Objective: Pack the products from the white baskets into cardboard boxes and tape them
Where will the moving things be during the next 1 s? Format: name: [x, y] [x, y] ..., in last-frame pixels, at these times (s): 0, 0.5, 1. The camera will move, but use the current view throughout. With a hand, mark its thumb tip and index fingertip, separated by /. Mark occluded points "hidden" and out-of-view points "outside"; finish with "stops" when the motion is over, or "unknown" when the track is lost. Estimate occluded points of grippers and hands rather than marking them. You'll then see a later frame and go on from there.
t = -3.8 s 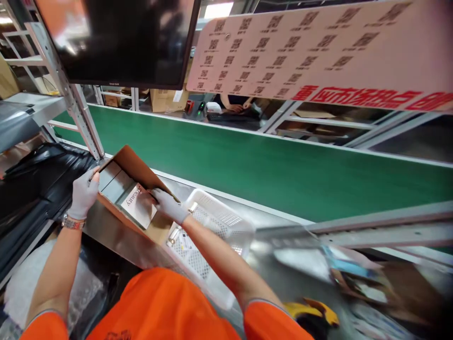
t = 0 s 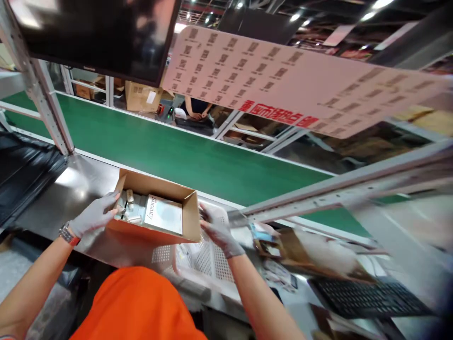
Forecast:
white and pale blue lettered product box: [163, 214] [160, 204] [160, 204]
left hand: [118, 210]/[123, 198] [125, 209]/[124, 197] [124, 200]/[110, 185]
right hand: [197, 216]/[195, 200] [173, 214]/[173, 199] [179, 221]/[172, 213]

